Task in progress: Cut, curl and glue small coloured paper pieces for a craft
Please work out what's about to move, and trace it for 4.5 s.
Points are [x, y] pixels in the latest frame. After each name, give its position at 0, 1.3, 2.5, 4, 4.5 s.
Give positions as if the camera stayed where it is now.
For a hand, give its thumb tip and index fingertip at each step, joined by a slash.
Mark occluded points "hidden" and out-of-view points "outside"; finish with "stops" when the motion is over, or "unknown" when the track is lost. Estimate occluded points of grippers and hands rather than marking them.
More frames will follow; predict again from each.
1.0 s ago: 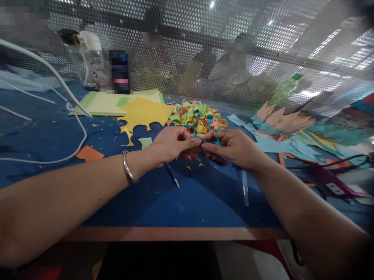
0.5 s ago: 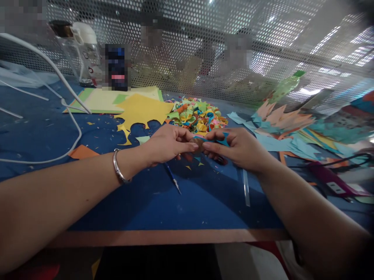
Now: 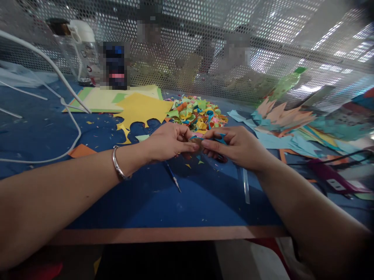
small metal thread snips: [215, 156] [215, 145] [208, 123] [210, 130] [211, 132]
brown cardboard disc: [198, 144] [193, 129] [187, 122] [195, 133] [197, 134]
small blue paper piece: [205, 138] [188, 124] [182, 118] [192, 125] [192, 127]
left hand: [200, 149]/[195, 146] [196, 129]/[187, 133] [191, 124]/[180, 126] [201, 132]/[193, 133] [202, 135]/[192, 136]
right hand: [198, 144]/[201, 149] [209, 150]/[209, 151] [211, 126]/[212, 134] [214, 132]/[210, 140] [214, 133]/[226, 145]

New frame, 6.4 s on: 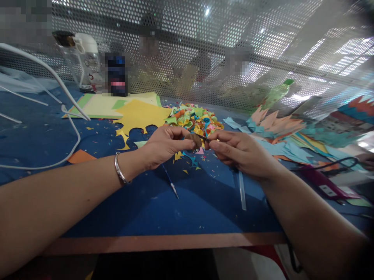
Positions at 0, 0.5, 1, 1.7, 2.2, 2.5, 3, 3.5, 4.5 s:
small metal thread snips: [206, 139] [205, 139] [205, 140] [205, 141] [205, 140] [205, 140] [204, 140] [206, 139] [210, 131]
small blue paper piece: [192, 135] [193, 135] [186, 138] [184, 138] [183, 137] [183, 137] [183, 137] [185, 139] [194, 137]
left hand: [198, 145]/[196, 146] [200, 146]/[196, 147] [196, 147]/[194, 147] [196, 148]/[188, 149] [196, 147]/[190, 148] [196, 148]/[190, 148] [195, 148]/[191, 148] stops
right hand: [210, 143]/[209, 151] [210, 143]/[208, 152] [210, 144]/[208, 151] [208, 144]/[208, 152] [208, 144]/[207, 151] [208, 144]/[209, 152] [206, 144]/[208, 153] [204, 143]/[206, 148] [202, 140]/[210, 142]

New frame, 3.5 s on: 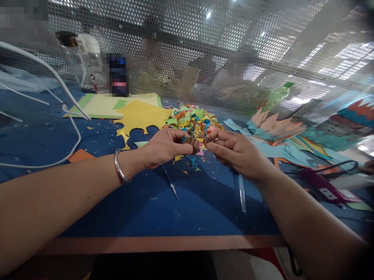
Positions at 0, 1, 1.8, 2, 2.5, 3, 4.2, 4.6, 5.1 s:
small metal thread snips: [207, 140] [210, 132] [213, 133] [212, 133] [216, 133] [206, 135] [204, 139] stops
brown cardboard disc: [193, 145] [198, 145] [197, 144] [196, 145] [194, 139] [196, 138] [194, 141] [192, 142] [191, 143]
small blue paper piece: [185, 140] [194, 138] [195, 139] [195, 140] [192, 133] [190, 134] [188, 136] stops
left hand: [197, 151]/[192, 151] [201, 148]/[194, 150] [205, 149]/[200, 147] [203, 148]/[197, 146] [199, 142]/[192, 142] [201, 142]/[193, 142] [197, 145]/[193, 144] [196, 145]/[191, 144] [196, 145]/[190, 145]
right hand: [204, 144]/[207, 149] [203, 141]/[210, 143] [201, 141]/[211, 142] [201, 142]/[210, 142] [219, 125]/[211, 141] [209, 133]/[214, 148] [207, 138]/[205, 152] [206, 138]/[203, 151] [204, 139]/[203, 151]

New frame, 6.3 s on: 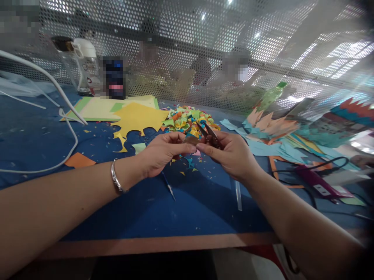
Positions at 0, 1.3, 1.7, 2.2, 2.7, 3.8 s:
small metal thread snips: [210, 137] [200, 140] stops
right hand: [195, 146]/[198, 148] [198, 143]/[202, 155] [199, 143]/[205, 156] stops

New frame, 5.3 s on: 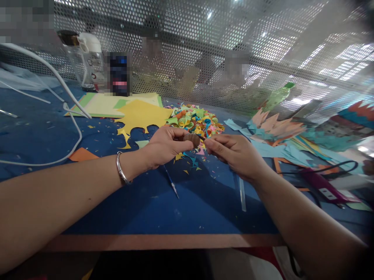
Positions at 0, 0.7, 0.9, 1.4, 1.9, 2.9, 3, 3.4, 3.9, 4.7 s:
small metal thread snips: [203, 139] [205, 131] [204, 137] [214, 136] [205, 137] [204, 139] [204, 140] [212, 131] [207, 138] [208, 153]
brown cardboard disc: [193, 141] [191, 139] [193, 143] [195, 143] [196, 143] [198, 146] [198, 146] [199, 162] [186, 157] [186, 157]
small blue paper piece: hidden hidden hidden hidden hidden hidden hidden [199, 164] [187, 172] [187, 172]
brown cardboard disc: hidden hidden hidden hidden hidden hidden hidden hidden [164, 155] [177, 148]
left hand: [197, 147]/[194, 149] [195, 145]/[192, 146] [198, 150]/[191, 152] [204, 146]/[198, 148] [202, 144]/[201, 146] [203, 148]/[201, 149] [203, 148]/[200, 150] [206, 164]/[197, 167] [176, 139]/[168, 143] [184, 149]/[179, 136]
right hand: [204, 141]/[213, 157] [208, 134]/[212, 151] [205, 137]/[207, 149] [199, 144]/[204, 146] [206, 138]/[212, 153] [204, 143]/[211, 156] [205, 141]/[213, 156] [212, 133]/[216, 149] [206, 137]/[214, 150] [195, 156]/[207, 162]

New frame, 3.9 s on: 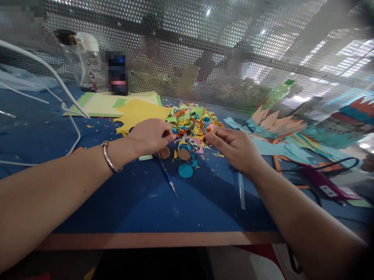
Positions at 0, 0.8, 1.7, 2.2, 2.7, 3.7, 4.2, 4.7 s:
small metal thread snips: [206, 136] [207, 151] [202, 154] [203, 153] [206, 137] [235, 120] [208, 138] [185, 147]
brown cardboard disc: [163, 153] [176, 146] [174, 148] stops
yellow paper sheet with cut-outs: [142, 112] [142, 112] [142, 114] [137, 112] [145, 100] [174, 101] [170, 116] [165, 106]
left hand: [175, 138]/[167, 141] [182, 148]/[178, 134] [138, 124]/[123, 113] [128, 128]/[124, 125] [149, 101]/[135, 88] [201, 173]/[185, 166] [176, 109]/[173, 115] [166, 110]/[168, 116]
right hand: [204, 135]/[212, 148] [194, 155]/[206, 160] [196, 158]/[203, 159] [195, 157]/[203, 158] [196, 141]/[207, 148] [212, 130]/[222, 126] [193, 142]/[199, 141] [179, 153]/[181, 149]

